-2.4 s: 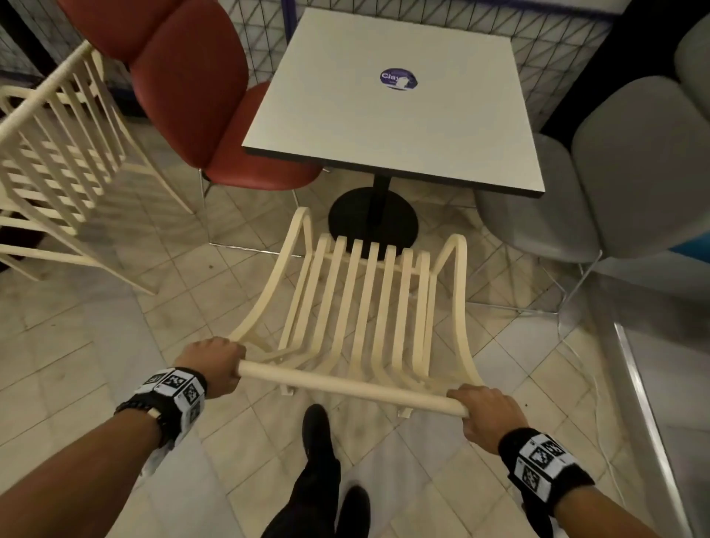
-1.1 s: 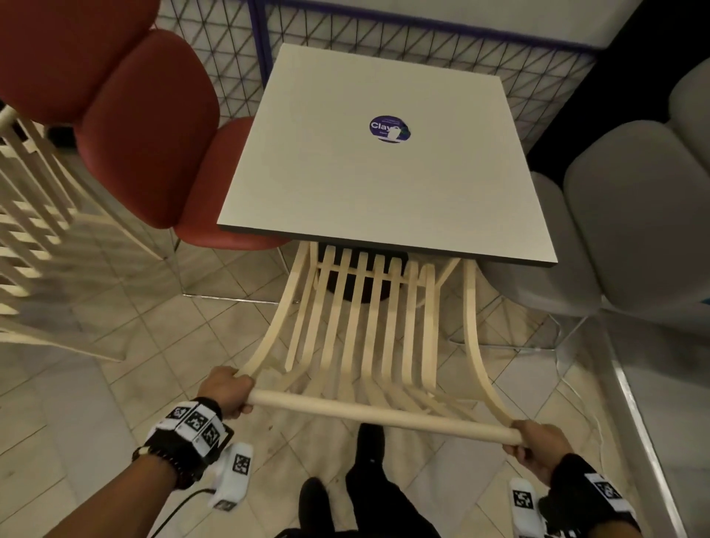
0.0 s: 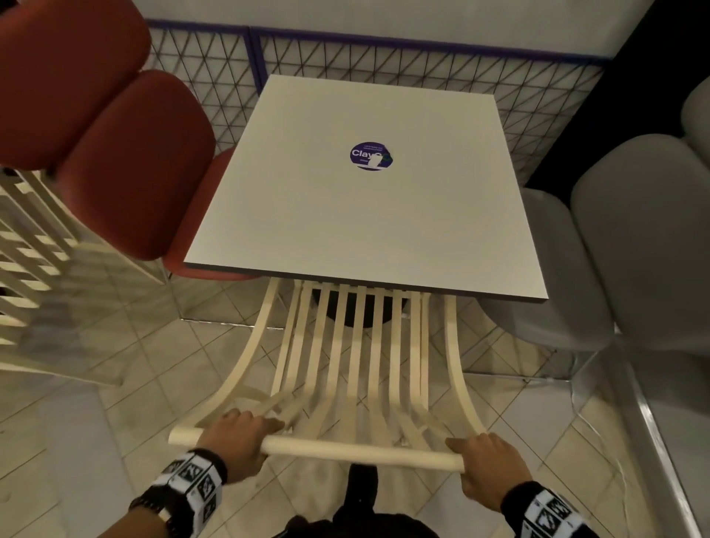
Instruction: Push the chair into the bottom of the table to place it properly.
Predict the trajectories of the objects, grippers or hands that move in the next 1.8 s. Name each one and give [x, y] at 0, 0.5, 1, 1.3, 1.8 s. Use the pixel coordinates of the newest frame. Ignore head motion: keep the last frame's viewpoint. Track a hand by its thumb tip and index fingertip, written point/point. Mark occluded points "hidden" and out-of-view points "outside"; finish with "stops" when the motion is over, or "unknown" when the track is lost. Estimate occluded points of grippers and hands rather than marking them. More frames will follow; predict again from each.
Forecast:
white slatted armchair: [349, 377] [343, 389] [343, 364] [349, 358] [350, 360]
left hand: [269, 443]/[285, 415] [255, 460]/[275, 425] [273, 424]/[288, 400] [281, 417]/[295, 395] [275, 418]/[293, 395]
right hand: [465, 467]/[448, 444] [455, 489]/[438, 457] [459, 450]/[442, 423] [462, 438]/[444, 412] [464, 444]/[447, 423]

